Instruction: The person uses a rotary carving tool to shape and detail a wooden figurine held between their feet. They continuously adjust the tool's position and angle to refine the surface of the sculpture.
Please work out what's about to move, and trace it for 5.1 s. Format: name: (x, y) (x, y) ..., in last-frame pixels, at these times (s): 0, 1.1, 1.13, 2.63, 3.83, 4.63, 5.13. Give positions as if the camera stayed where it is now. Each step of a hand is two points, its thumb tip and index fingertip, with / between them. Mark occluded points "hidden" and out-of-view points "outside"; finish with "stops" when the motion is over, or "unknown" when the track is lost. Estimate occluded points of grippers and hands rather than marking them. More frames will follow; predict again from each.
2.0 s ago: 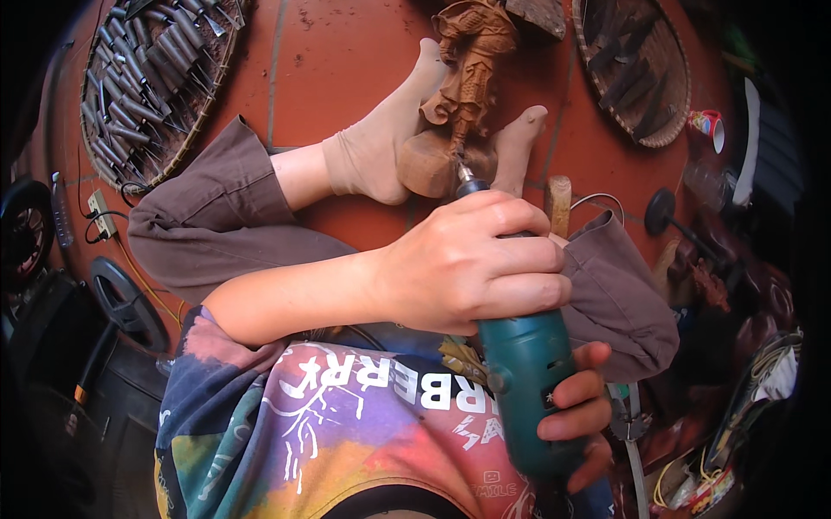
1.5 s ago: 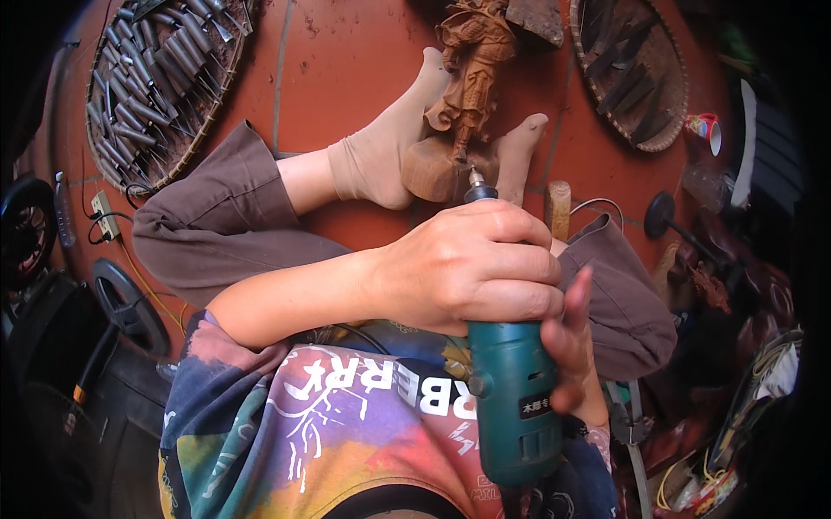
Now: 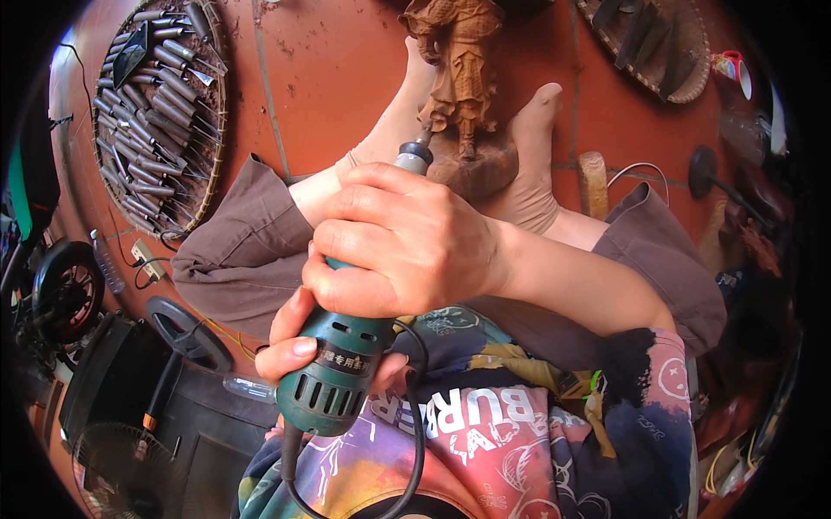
green rotary carving tool: (353, 296) (354, 282) (354, 283) (288, 227) (272, 191) (355, 298) (326, 278)
left hand: (405, 364)/(294, 348) (411, 343)/(281, 316) (410, 343)/(281, 317) (313, 295)/(192, 211) (286, 259)/(183, 144) (407, 368)/(300, 341) (376, 340)/(261, 286)
right hand: (336, 274)/(332, 269) (335, 254)/(331, 239) (335, 255)/(331, 239) (281, 201)/(286, 178) (277, 170)/(270, 136) (348, 284)/(340, 275) (312, 249)/(313, 230)

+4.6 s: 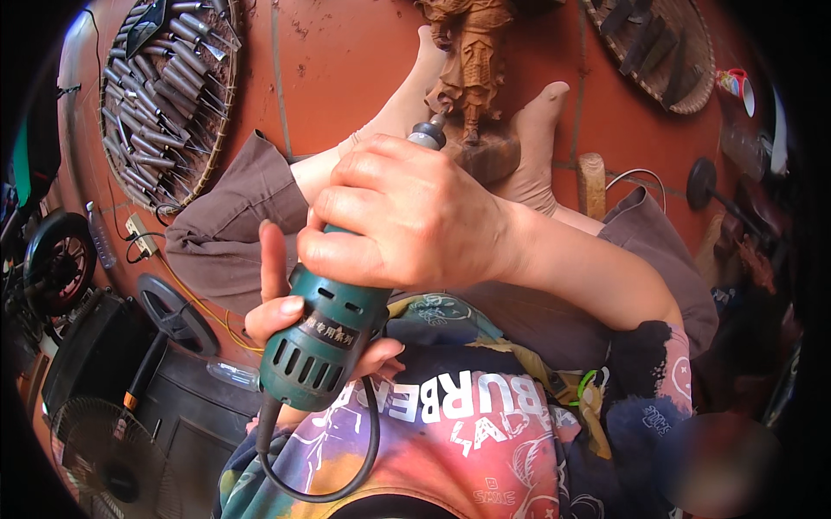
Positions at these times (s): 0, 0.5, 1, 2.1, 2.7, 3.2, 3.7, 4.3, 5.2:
green rotary carving tool: (351, 269) (324, 241) (320, 218) (379, 272) (365, 256) (367, 244) (358, 268) (359, 245) (272, 159)
left hand: (398, 348)/(289, 306) (369, 310)/(256, 241) (353, 286)/(238, 207) (428, 329)/(323, 307) (417, 326)/(310, 282) (420, 315)/(304, 260) (411, 335)/(289, 304) (396, 322)/(294, 255) (278, 224)/(200, 104)
right hand: (344, 254)/(337, 243) (312, 214)/(315, 193) (309, 192)/(311, 172) (363, 249)/(361, 236) (356, 237)/(352, 220) (358, 227)/(356, 208) (343, 254)/(340, 233) (350, 225)/(349, 206) (285, 136)/(278, 112)

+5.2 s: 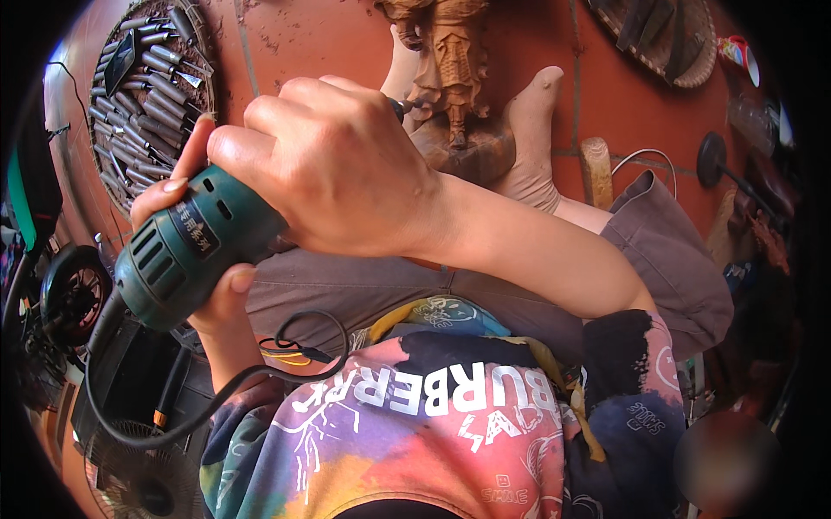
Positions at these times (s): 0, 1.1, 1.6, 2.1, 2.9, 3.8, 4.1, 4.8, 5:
green rotary carving tool: (244, 208) (256, 297) (336, 337) (473, 348) (545, 340) (477, 269) (478, 260) stops
left hand: (257, 278)/(166, 166) (299, 375)/(167, 303) (387, 388)/(302, 386) (475, 372)/(500, 384) (560, 306)/(581, 290) (494, 252)/(514, 229) (495, 243)/(516, 217) (489, 240)/(514, 224) (487, 242)/(509, 220)
right hand: (256, 178)/(243, 157) (258, 268)/(246, 251) (318, 306)/(310, 312) (451, 289)/(457, 278) (479, 395)/(584, 318) (446, 353)/(463, 353) (446, 345)/(464, 343) (440, 348)/(460, 346) (440, 348)/(460, 346)

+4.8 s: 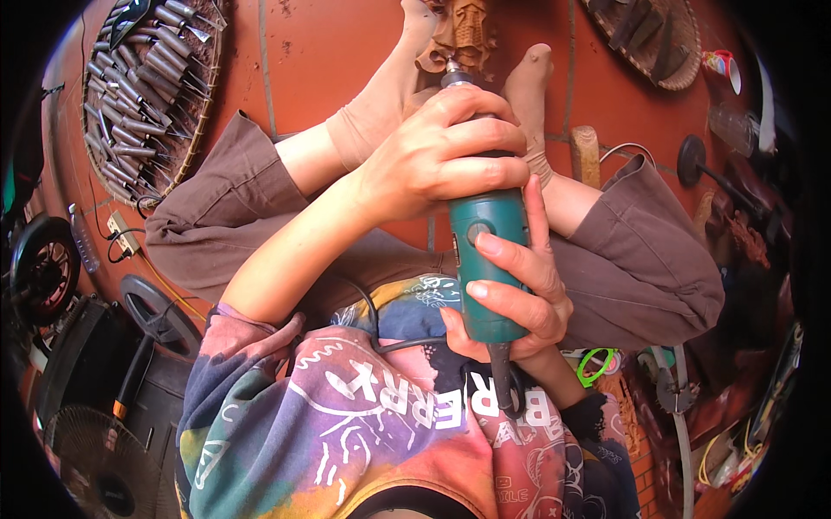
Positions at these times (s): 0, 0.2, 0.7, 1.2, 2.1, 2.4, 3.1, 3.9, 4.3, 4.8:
green rotary carving tool: (487, 208) (483, 208) (487, 205) (491, 201) (567, 166) (589, 133) (569, 57) (536, 221) (548, 190) (564, 167)
left hand: (496, 194)/(524, 172) (494, 196)/(520, 168) (496, 194)/(523, 162) (499, 190)/(527, 160) (562, 141)/(579, 111) (582, 115)/(590, 74) (573, 64)/(551, 10) (542, 203)/(566, 179) (547, 169)/(571, 141) (564, 142)/(579, 111)
right hand: (445, 307)/(475, 293) (444, 308)/(474, 294) (448, 302)/(477, 288) (454, 298)/(486, 283) (576, 288)/(609, 231) (634, 274)/(651, 183) (651, 246)/(619, 72) (521, 333)/(562, 303) (537, 303)/(578, 259) (575, 289)/(604, 226)

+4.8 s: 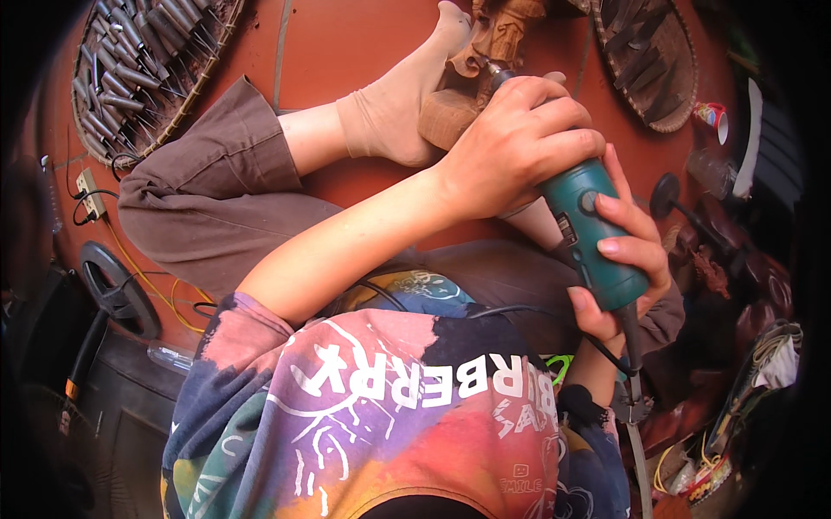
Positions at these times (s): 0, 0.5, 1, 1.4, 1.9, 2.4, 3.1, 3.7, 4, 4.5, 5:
green rotary carving tool: (574, 188) (611, 127) (609, 85) (592, 179) (559, 218) (549, 203) (529, 220) (549, 206) (584, 185) (618, 120) (623, 112)
left hand: (571, 165)/(593, 142) (604, 107)/(609, 74) (602, 85)/(594, 39) (580, 157)/(606, 139) (560, 196)/(585, 187) (544, 182)/(574, 166) (523, 196)/(555, 181) (540, 182)/(571, 162) (574, 162)/(595, 135) (597, 104)/(608, 63) (604, 99)/(611, 61)
right hand: (572, 294)/(607, 243) (661, 257)/(667, 156) (671, 229)/(653, 89) (604, 288)/(635, 223) (541, 317)/(583, 286) (530, 296)/(573, 262) (508, 306)/(550, 281) (536, 294)/(576, 261) (590, 294)/(616, 236) (670, 269)/(669, 147) (681, 237)/(676, 127)

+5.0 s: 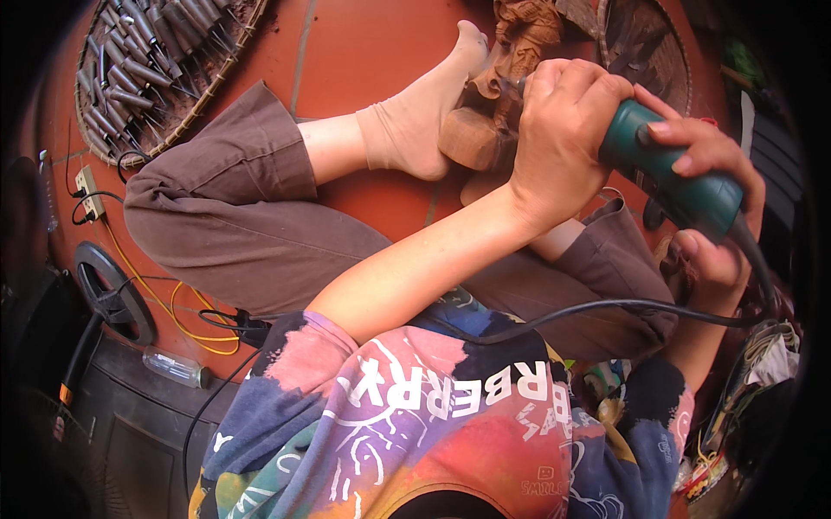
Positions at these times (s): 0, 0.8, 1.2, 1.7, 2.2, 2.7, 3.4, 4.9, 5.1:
green rotary carving tool: (634, 143) (566, 236) (560, 221) (560, 222) (557, 223) (549, 226) (577, 218) (560, 232) (553, 236)
left hand: (613, 126)/(625, 95) (568, 222)/(587, 212) (557, 201)/(584, 190) (556, 199)/(584, 189) (551, 201)/(579, 189) (543, 209)/(573, 196) (570, 194)/(592, 176) (556, 218)/(582, 200) (553, 221)/(576, 202)
right hand: (681, 253)/(679, 159) (547, 338)/(591, 299) (552, 308)/(584, 276) (552, 307)/(582, 274) (545, 306)/(578, 277) (535, 309)/(570, 284) (576, 300)/(606, 262) (548, 318)/(580, 294) (538, 318)/(570, 300)

